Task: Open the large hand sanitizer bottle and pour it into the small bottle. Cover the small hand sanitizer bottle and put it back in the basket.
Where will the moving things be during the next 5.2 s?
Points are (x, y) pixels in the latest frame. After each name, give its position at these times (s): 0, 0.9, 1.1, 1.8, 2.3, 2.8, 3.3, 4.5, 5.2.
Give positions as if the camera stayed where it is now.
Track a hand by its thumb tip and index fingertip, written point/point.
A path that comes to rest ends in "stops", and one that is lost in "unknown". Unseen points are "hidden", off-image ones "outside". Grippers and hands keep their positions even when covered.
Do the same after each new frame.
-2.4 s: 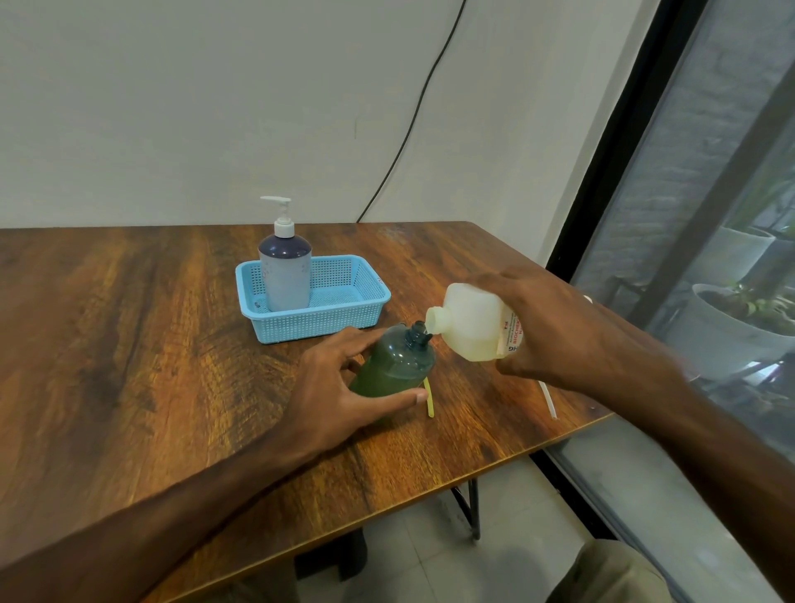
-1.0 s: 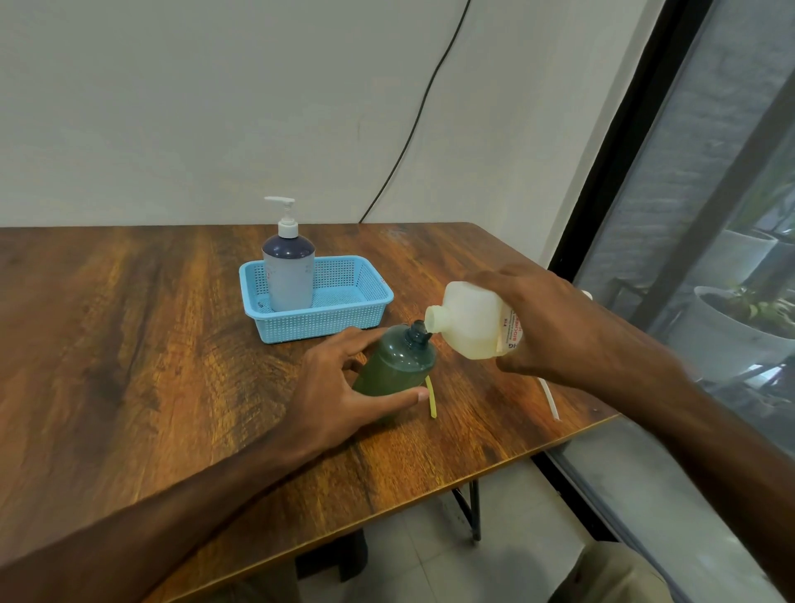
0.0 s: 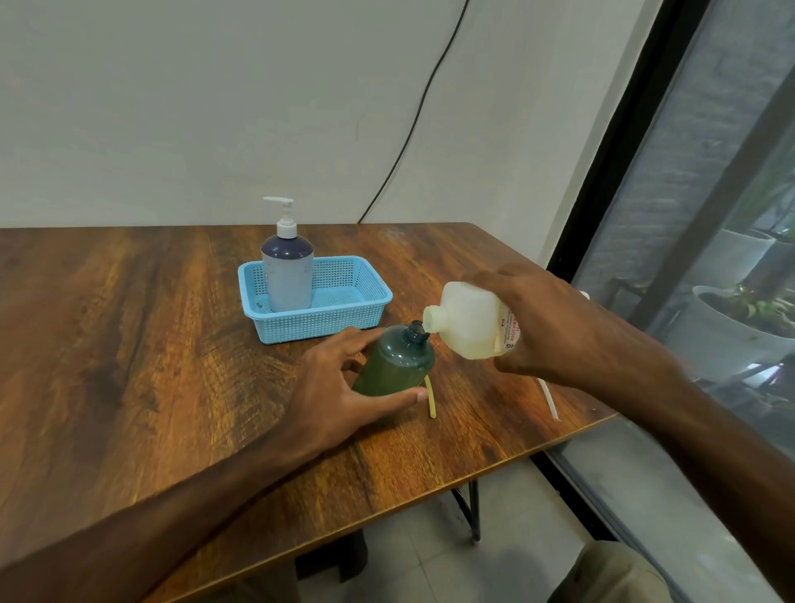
small green bottle: (397, 363) (382, 353) (378, 351) (373, 346) (372, 345) (372, 347) (370, 345) (416, 357) (418, 356)
green pump with yellow tube: (430, 393) (430, 393) (430, 393) (409, 348) (419, 264) (401, 200) (379, 294) (420, 300) (420, 301)
left hand: (423, 395)/(399, 322) (410, 377)/(383, 321) (406, 373)/(374, 319) (406, 369)/(369, 309) (401, 361)/(369, 307) (401, 359)/(367, 306) (400, 359)/(373, 311) (436, 323)/(425, 281) (433, 315)/(415, 272)
right hand: (481, 358)/(460, 270) (457, 332)/(491, 297) (456, 325)/(498, 291) (397, 347)/(396, 340) (409, 273)/(419, 235) (395, 212)/(415, 170) (369, 355)/(398, 306) (388, 361)/(412, 316) (388, 359)/(412, 318)

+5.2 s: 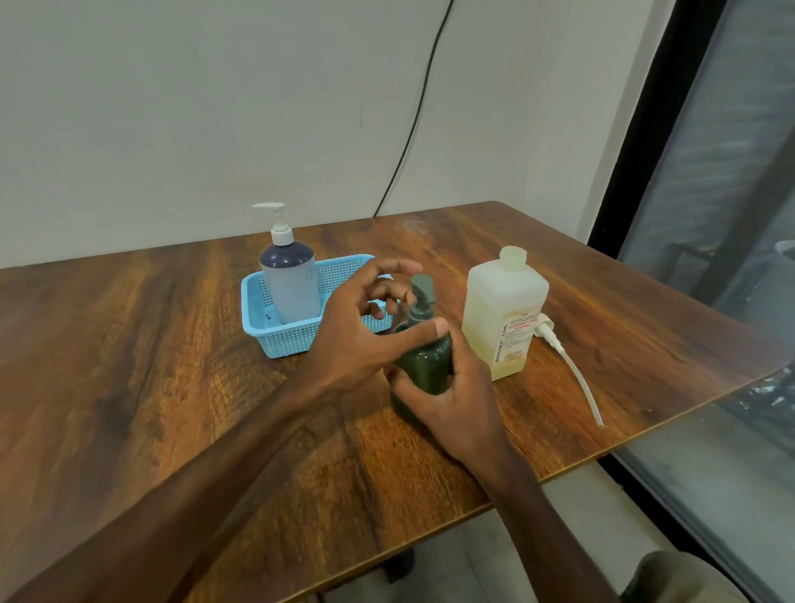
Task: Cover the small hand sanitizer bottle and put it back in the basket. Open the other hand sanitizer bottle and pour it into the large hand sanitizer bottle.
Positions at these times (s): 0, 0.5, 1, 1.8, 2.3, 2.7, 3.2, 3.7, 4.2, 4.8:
small green bottle: (424, 367) (421, 366) (422, 365) (422, 369) (418, 372) (369, 289) (343, 281) stops
green pump with yellow tube: (421, 303) (420, 303) (421, 305) (423, 304) (425, 308) (382, 217) (352, 232) stops
purple and white bottle: (291, 282) (291, 282) (291, 282) (291, 282) (291, 282) (291, 282) (291, 282) (282, 277) (312, 239) (396, 364)
white pump with straight tube: (280, 225) (280, 225) (280, 225) (280, 225) (280, 225) (280, 225) (280, 225) (279, 226) (321, 147) (397, 295)
left hand: (435, 320)/(414, 271) (425, 325)/(415, 270) (434, 326)/(432, 304) (430, 327)/(437, 307) (344, 288)/(339, 282) (284, 279)/(245, 254) (301, 306)/(258, 274) (278, 301)/(254, 278) (229, 264)/(238, 253) (403, 327)/(390, 288)
right hand: (390, 372)/(416, 323) (389, 373)/(417, 312) (389, 372)/(419, 315) (389, 370)/(420, 317) (388, 370)/(428, 314) (335, 277)/(378, 241) (321, 271)/(348, 257) (247, 278)/(286, 248) (270, 235)/(322, 174) (372, 376)/(414, 301)

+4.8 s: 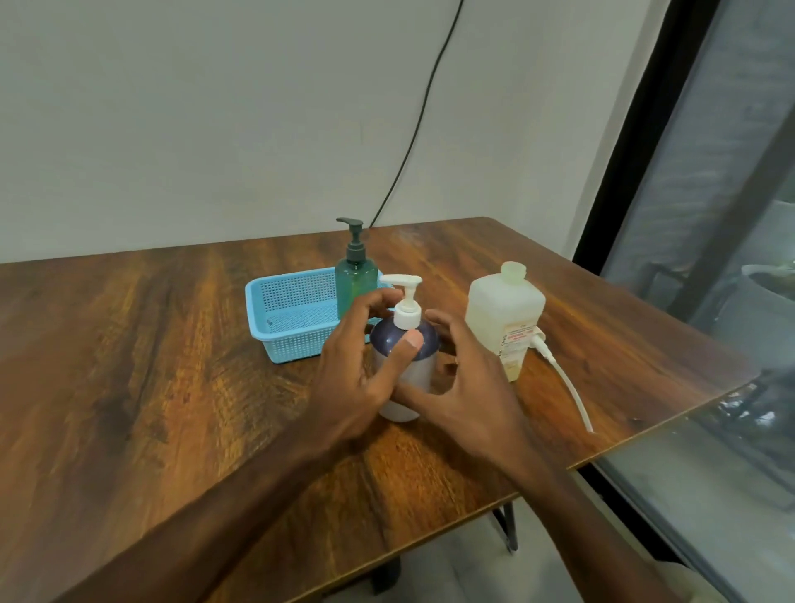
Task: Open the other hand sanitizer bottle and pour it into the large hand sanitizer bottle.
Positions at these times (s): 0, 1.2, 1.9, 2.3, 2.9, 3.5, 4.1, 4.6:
white pump with straight tube: (406, 303) (408, 311) (407, 305) (405, 303) (407, 303) (384, 232) (359, 173) (357, 289)
left hand: (413, 334)/(399, 296) (428, 362)/(409, 287) (428, 322)/(398, 299) (433, 313)/(439, 309) (432, 324)/(429, 307) (388, 242)/(389, 229) (362, 156)/(375, 182) (367, 277)/(351, 306)
right hand: (384, 380)/(422, 309) (410, 344)/(418, 290) (400, 357)/(396, 323) (402, 355)/(404, 315) stops

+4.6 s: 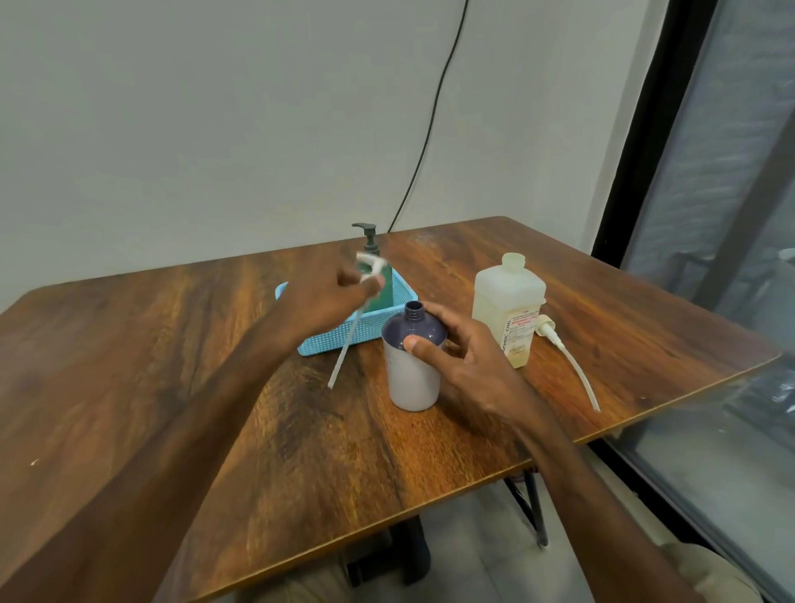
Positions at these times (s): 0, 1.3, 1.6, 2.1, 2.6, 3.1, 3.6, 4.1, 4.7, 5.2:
large translucent sanitizer bottle: (508, 311) (508, 311) (507, 312) (530, 319) (529, 319) (524, 321) (523, 321) (526, 321) (521, 313) (519, 307)
purple and white bottle: (414, 359) (446, 353) (454, 347) (441, 348) (437, 353) stops
white pump with straight tube: (370, 283) (328, 363) stops
left hand: (379, 273)/(367, 300) (467, 366)/(444, 314) (482, 361)/(451, 308) (466, 361)/(446, 308) (463, 364)/(440, 316) (462, 370)/(440, 314) stops
right hand: (409, 339)/(410, 305) (528, 323)/(542, 304) (481, 331)/(525, 294) (513, 350)/(540, 307) (514, 357)/(543, 307) (514, 358)/(537, 298) (514, 358)/(537, 308) (520, 360)/(541, 309) (519, 351)/(530, 276) (522, 345)/(526, 272)

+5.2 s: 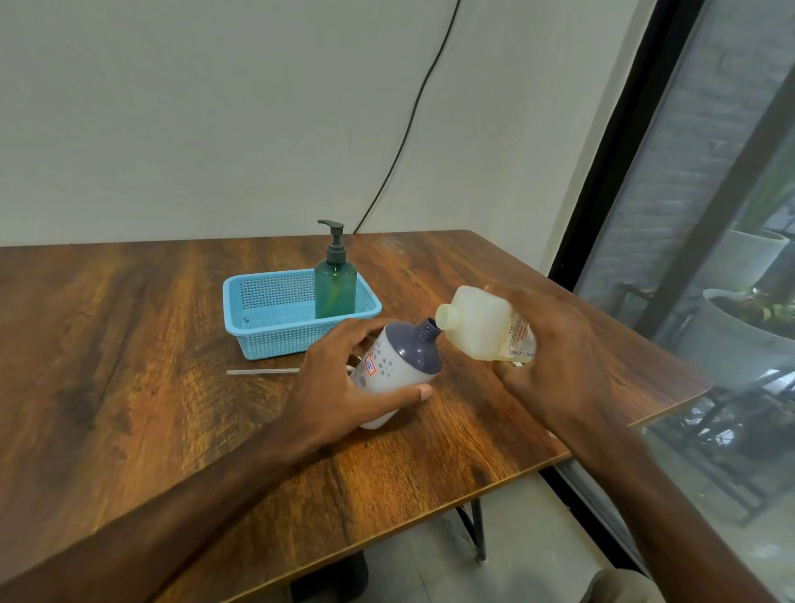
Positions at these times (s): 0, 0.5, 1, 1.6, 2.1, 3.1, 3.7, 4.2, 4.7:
right hand: (488, 366)/(498, 290) (490, 358)/(497, 283) (491, 355)/(496, 279) (490, 352)/(492, 276) (491, 352)/(491, 275) (493, 356)/(496, 278) (491, 354)/(492, 276) stops

